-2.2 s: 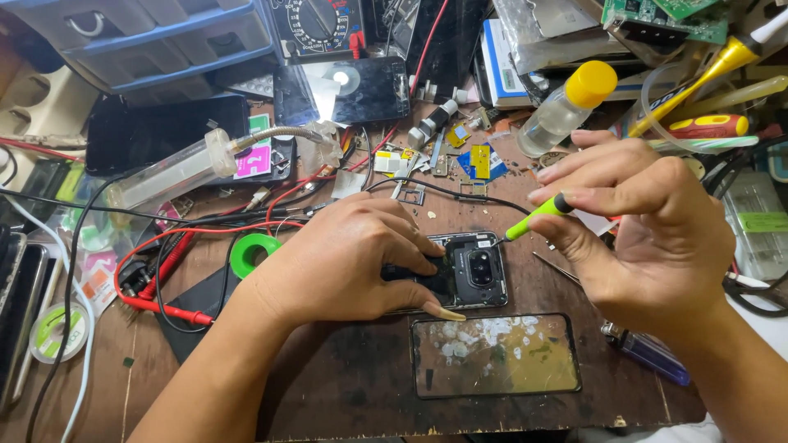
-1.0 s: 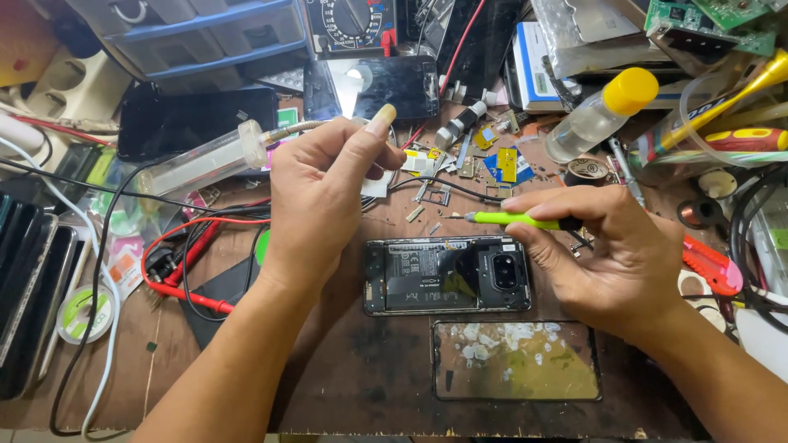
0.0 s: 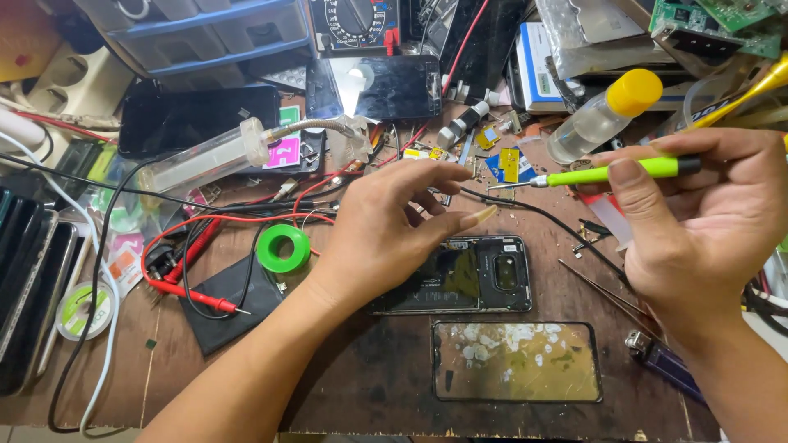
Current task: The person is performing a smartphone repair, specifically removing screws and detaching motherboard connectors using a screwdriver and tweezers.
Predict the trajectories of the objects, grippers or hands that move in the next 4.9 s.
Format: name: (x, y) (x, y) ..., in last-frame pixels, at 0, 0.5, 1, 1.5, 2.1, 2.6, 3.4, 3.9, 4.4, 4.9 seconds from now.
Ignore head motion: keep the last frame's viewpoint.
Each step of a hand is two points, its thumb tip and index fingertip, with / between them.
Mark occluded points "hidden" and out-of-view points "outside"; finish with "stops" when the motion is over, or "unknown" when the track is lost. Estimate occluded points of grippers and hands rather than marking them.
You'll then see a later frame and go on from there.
green precision screwdriver: (597, 175) (587, 190) (578, 194) (577, 209) (569, 214) (558, 228) (570, 224) (625, 205) (607, 232) (592, 256)
left hand: (474, 221)/(471, 180) (475, 222)/(465, 211) (476, 226)/(470, 218) (471, 228)/(456, 233) (457, 229)/(453, 233) (465, 232)/(447, 237) (493, 239)/(466, 241) (448, 186)/(448, 187) (340, 101)/(360, 114) (357, 103)/(377, 120)
right hand: (616, 155)/(678, 146) (595, 170)/(656, 157) (591, 175)/(649, 162) (569, 203)/(634, 181) (555, 211)/(574, 202) (534, 239)/(581, 196) (535, 221)/(637, 178) (598, 200)/(707, 171) (579, 234)/(671, 196) (567, 262)/(635, 221)

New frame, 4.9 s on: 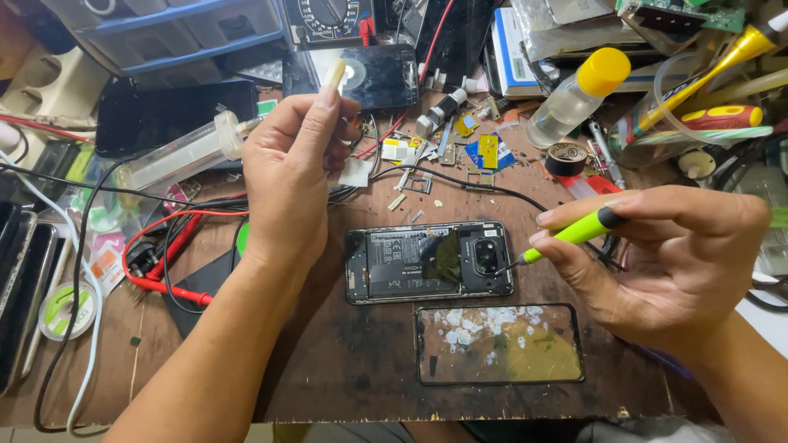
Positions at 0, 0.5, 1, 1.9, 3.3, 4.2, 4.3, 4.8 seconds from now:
green precision screwdriver: (566, 239) (548, 241) (536, 254) (531, 256) (516, 253) (525, 264) (524, 267) (635, 212)
left hand: (329, 95)/(351, 112) (341, 103)/(362, 123) (341, 101)/(361, 121) (339, 99)/(358, 120) (414, 147)/(424, 170) (425, 156)/(433, 179) (426, 156)/(434, 179) (420, 153)/(429, 177)
right hand: (543, 246)/(605, 201) (530, 257)/(575, 208) (541, 268)/(594, 241) (533, 276)/(571, 259) (545, 269)/(569, 262) (527, 284)/(583, 260) (523, 285)/(582, 263) (655, 194)/(698, 192)

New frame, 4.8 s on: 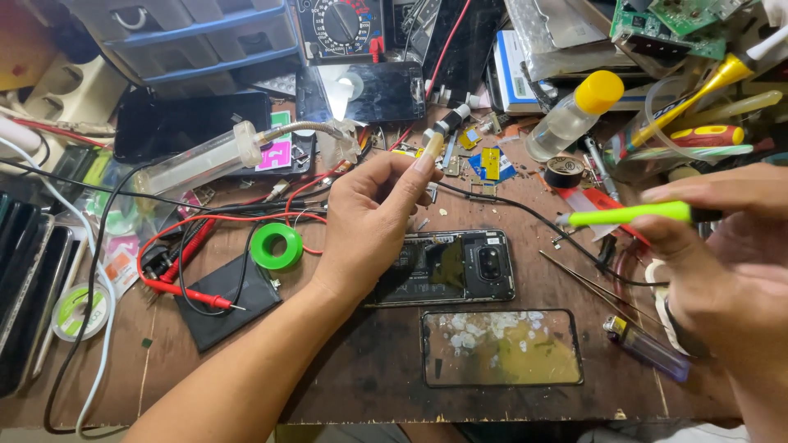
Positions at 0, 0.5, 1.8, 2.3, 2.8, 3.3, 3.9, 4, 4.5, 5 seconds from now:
green precision screwdriver: (628, 215) (620, 255) (665, 197) stops
black smartphone with exposed internals: (433, 267) (433, 267) (445, 272) (474, 261) (483, 226) (430, 191) (419, 173) (420, 175) (443, 183) (451, 186)
metal tweezers: (595, 288) (595, 288) (595, 288) (595, 288) (595, 288) (595, 288) (595, 288) (595, 288) (694, 212) (607, 168)
left hand: (429, 161)/(436, 183) (409, 149)/(422, 166) (397, 141)/(408, 153) (371, 77)/(423, 85) (481, 214)/(507, 176) (431, 192)/(452, 164) (404, 162)/(434, 138) (406, 175)/(437, 162) (378, 153)/(451, 136) (425, 199)/(475, 189)
right hand: (645, 201)/(684, 199) (633, 271)/(666, 284) (490, 309)/(477, 238) (508, 301)/(513, 243) (505, 281)/(520, 220) (649, 169)/(651, 155) (565, 280)/(598, 277) (565, 279)/(591, 278) (725, 180)/(632, 245) (544, 166)/(574, 155)

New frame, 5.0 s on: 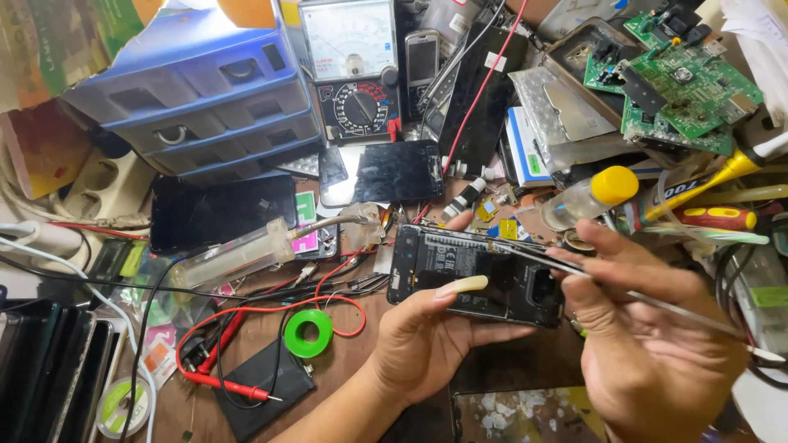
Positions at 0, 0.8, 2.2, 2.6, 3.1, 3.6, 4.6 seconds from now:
black smartphone with exposed internals: (475, 276) (473, 271) (475, 293) (481, 302) (485, 315) (481, 310) (478, 306)
metal tweezers: (634, 294) (638, 290) (638, 307) (646, 313) (623, 324) (611, 322) (602, 313)
left hand: (453, 295)/(500, 281) (338, 255)/(470, 214) (488, 299)/(484, 243) (491, 308)/(495, 257) (493, 315)/(504, 268) stops
right hand: (571, 280)/(600, 272) (614, 279)/(637, 277) (577, 291)/(607, 295) (573, 297)/(598, 297) (557, 301)/(575, 306) (546, 301)/(570, 307) (537, 291)/(556, 295)

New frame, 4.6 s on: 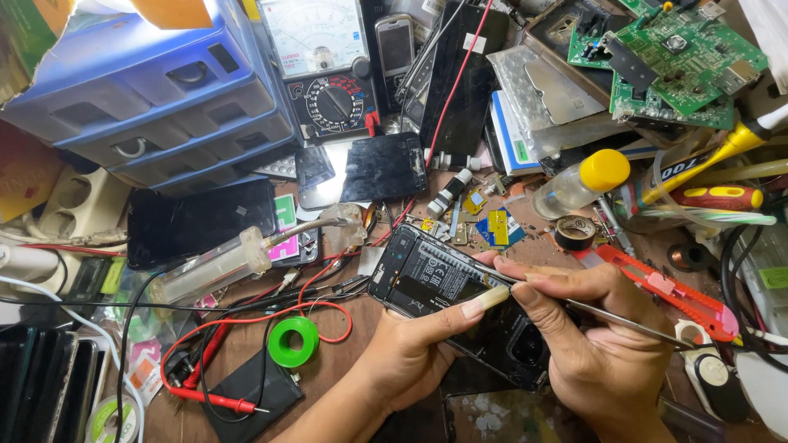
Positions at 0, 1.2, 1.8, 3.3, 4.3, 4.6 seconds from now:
metal tweezers: (589, 309) (601, 313) (613, 339) (599, 309) stops
left hand: (480, 310)/(490, 256) (480, 312)/(486, 259) (479, 326)/(493, 266) (483, 311)/(487, 256) stops
right hand: (520, 288)/(539, 292) (534, 291)/(561, 293) (537, 306)/(557, 310) (527, 290)/(555, 293) stops

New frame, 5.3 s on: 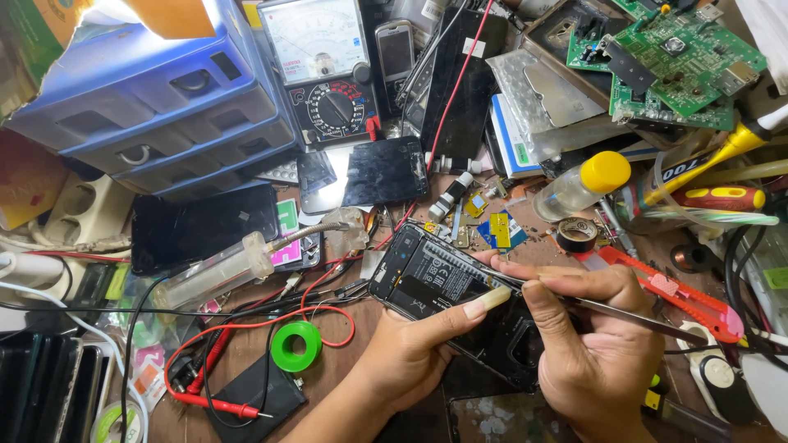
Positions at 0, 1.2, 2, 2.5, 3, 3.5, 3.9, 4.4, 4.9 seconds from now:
metal tweezers: (603, 309) (601, 314) (602, 300) (608, 297) (606, 294) (600, 292) (595, 296) (612, 291) (602, 296)
left hand: (481, 309)/(485, 257) (483, 311)/(487, 257) (485, 311)/(489, 259) (486, 320)/(492, 277) (485, 316)/(489, 269) (490, 314)/(493, 269) (489, 314)/(496, 274) stops
right hand: (530, 286)/(552, 288) (527, 288)/(551, 292) (536, 286)/(559, 281) (538, 288)/(558, 287) (538, 283)/(555, 283) (531, 282)/(551, 282) (529, 286)/(549, 282) (548, 279)/(566, 276) (531, 285)/(553, 285)

